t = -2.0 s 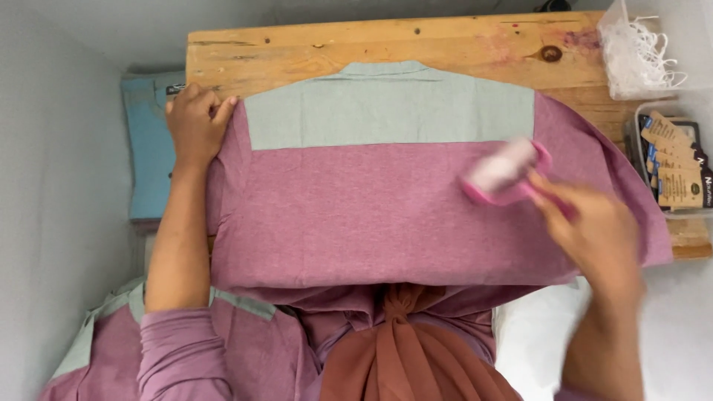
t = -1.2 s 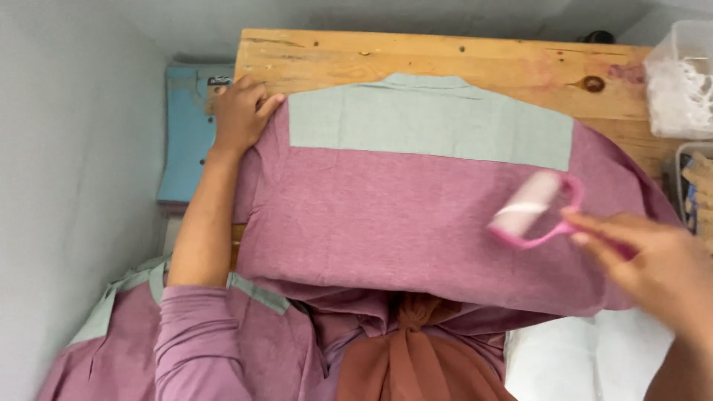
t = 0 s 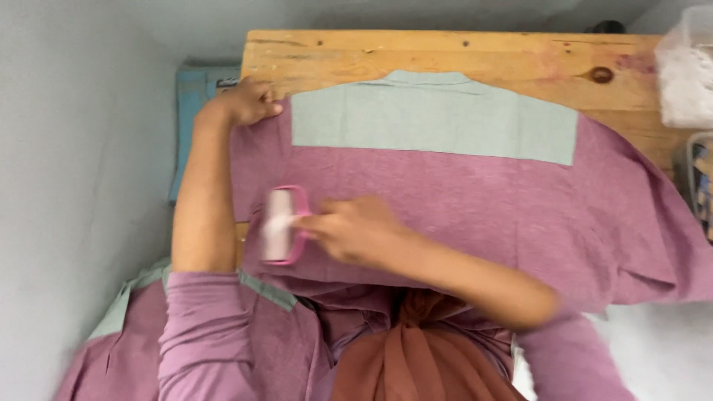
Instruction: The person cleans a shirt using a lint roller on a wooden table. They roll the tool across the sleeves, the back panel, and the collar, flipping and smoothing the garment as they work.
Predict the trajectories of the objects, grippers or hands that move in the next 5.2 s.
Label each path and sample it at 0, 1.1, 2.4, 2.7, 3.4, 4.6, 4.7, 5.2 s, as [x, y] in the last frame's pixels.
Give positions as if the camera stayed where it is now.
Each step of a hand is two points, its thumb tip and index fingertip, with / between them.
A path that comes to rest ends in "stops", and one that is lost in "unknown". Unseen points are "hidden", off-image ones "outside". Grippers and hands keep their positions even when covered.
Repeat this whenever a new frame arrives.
pink lint roller: [285, 225] [464, 198] outside outside outside stops
mauve shirt with grey yoke: [429, 195] [418, 194] [434, 193] [434, 193] [444, 199] [428, 172] [429, 172] [437, 178]
left hand: [279, 109]/[265, 109] [275, 107]/[260, 111] [193, 203]/[180, 194] [222, 294]/[220, 294] [224, 274]/[230, 272] [280, 52]/[276, 62] [282, 51]/[278, 62] [286, 54]/[277, 62]
right hand: [319, 232]/[297, 227] [509, 221]/[491, 201] outside unknown

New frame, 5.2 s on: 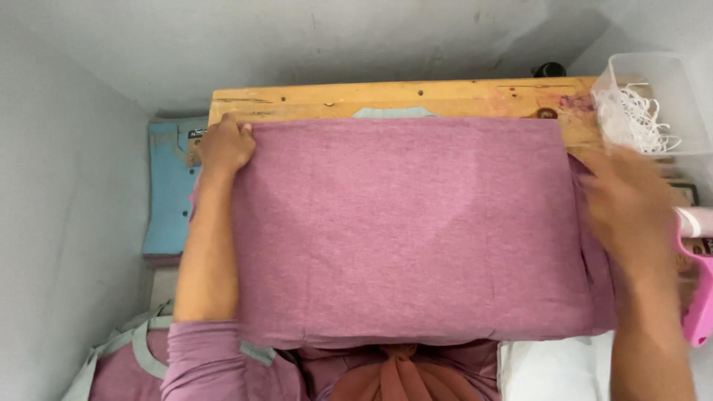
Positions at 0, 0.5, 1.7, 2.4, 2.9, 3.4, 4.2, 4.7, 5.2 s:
pink lint roller: [696, 243] [653, 208] [398, 242] [402, 143] [400, 142] [415, 150] [321, 173] [569, 237] [444, 116]
mauve shirt with grey yoke: [407, 225] [415, 222] [421, 219] [410, 226] [405, 225] [408, 226] stops
right hand: [605, 184]/[590, 166] [610, 253]/[603, 233] [419, 276]/[416, 246] [432, 145]/[424, 132] [426, 137]/[419, 125] [442, 151]/[436, 138] [349, 176]/[341, 166] [613, 288]/[599, 245] [454, 149]/[452, 121]

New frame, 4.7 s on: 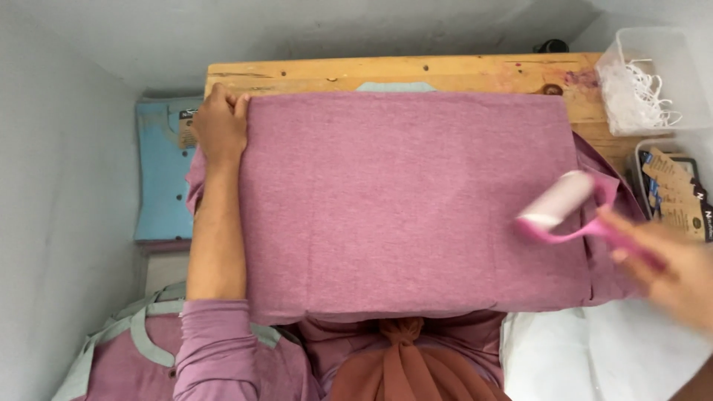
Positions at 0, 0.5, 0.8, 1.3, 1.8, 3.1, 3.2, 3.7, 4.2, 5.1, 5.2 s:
pink lint roller: [566, 209] [445, 86] [498, 205] [484, 109] [555, 255] [556, 151] [544, 109] [285, 93] [487, 115] [424, 171] [491, 176]
left hand: [245, 94]/[233, 109] [246, 93]/[235, 108] [250, 95]/[235, 104] [248, 97]/[235, 107] [244, 95]/[234, 109] [243, 96]/[232, 108] [242, 98]/[232, 110] [219, 92]/[221, 111] [244, 104]/[227, 110] [242, 100]/[228, 108] [242, 98]/[227, 110]
right hand: [608, 257]/[595, 216] [454, 121]/[452, 93] [517, 252]/[508, 217] [492, 144]/[489, 121] [581, 301]/[572, 260] [569, 184]/[563, 157] [557, 137]/[551, 116] [315, 95]/[310, 79] [525, 107]/[520, 108] [455, 167]/[452, 160] [524, 177]/[521, 173]

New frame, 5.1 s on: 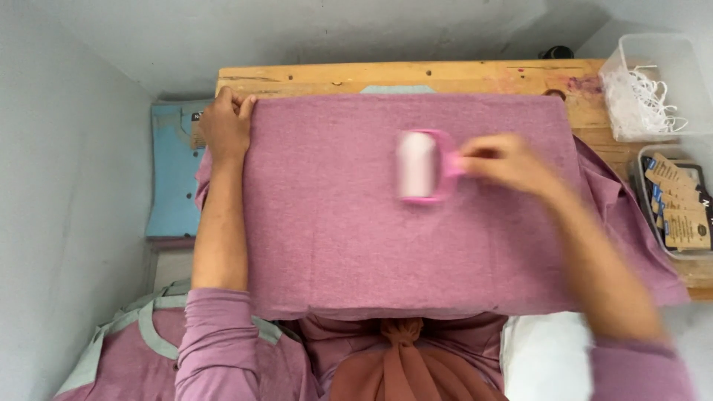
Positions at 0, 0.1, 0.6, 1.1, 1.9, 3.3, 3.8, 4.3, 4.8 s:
pink lint roller: [428, 167] [494, 173] [400, 185] [300, 155] [274, 95] [481, 220] [421, 142] [587, 268] [454, 78]
mauve shirt with grey yoke: [407, 212] [408, 204] [416, 213] [412, 197] [419, 195] [410, 189] [404, 195] [399, 190] [399, 190]
left hand: [255, 98]/[241, 106] [254, 97]/[240, 108] [259, 117]/[251, 103] [253, 118]/[249, 104] [237, 86]/[236, 81] [249, 105]/[243, 103] stops
right hand: [458, 163]/[456, 157] [526, 173]/[524, 171] [433, 190]/[417, 176] [323, 171]/[313, 161] [290, 103]/[291, 98] [530, 235]/[506, 217] [467, 167]/[452, 147] [630, 328]/[613, 276] [471, 110]/[464, 88]

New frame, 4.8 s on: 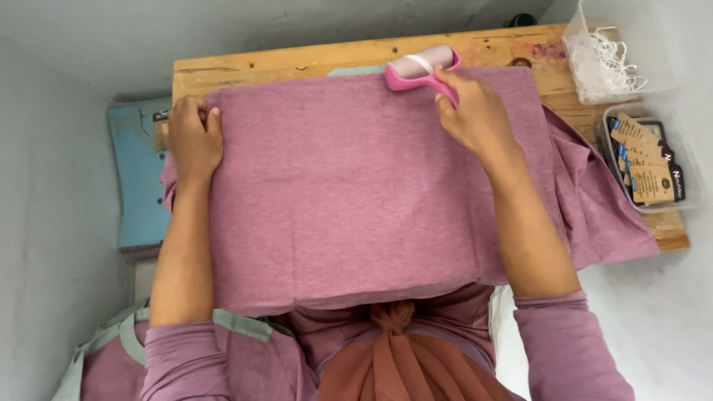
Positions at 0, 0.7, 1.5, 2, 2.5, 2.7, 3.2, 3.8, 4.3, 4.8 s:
pink lint roller: [423, 70] [545, 190] [450, 193] [382, 64] [458, 210] [383, 167] [317, 94] [473, 195] [444, 97] [533, 192]
left hand: [212, 111]/[208, 117] [213, 111]/[207, 118] [216, 117]/[203, 112] [214, 116]/[203, 113] [208, 114]/[203, 116] [212, 113]/[202, 111] [207, 116]/[202, 96] [204, 115]/[205, 99] [207, 113]/[212, 99] [206, 117]/[211, 105]
right hand: [443, 102]/[434, 80] [562, 229]/[557, 200] [475, 233]/[462, 203] [395, 93]/[390, 74] [483, 254]/[465, 214] [405, 200]/[391, 172] [334, 125]/[327, 105] [501, 236]/[486, 200] [473, 131]/[461, 104] [551, 230]/[547, 197]

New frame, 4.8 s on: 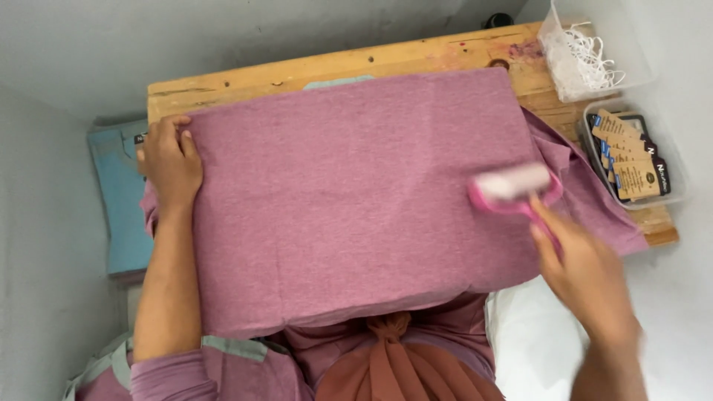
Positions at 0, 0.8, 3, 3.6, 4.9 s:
pink lint roller: [516, 190] [391, 99] hidden [631, 158] [631, 158]
left hand: [183, 136]/[187, 123] [170, 141]/[173, 128] [169, 229]/[153, 204] [200, 301]/[191, 288] [137, 174]/[138, 181]
right hand: [534, 228]/[529, 196] [423, 100]/[419, 85] unknown

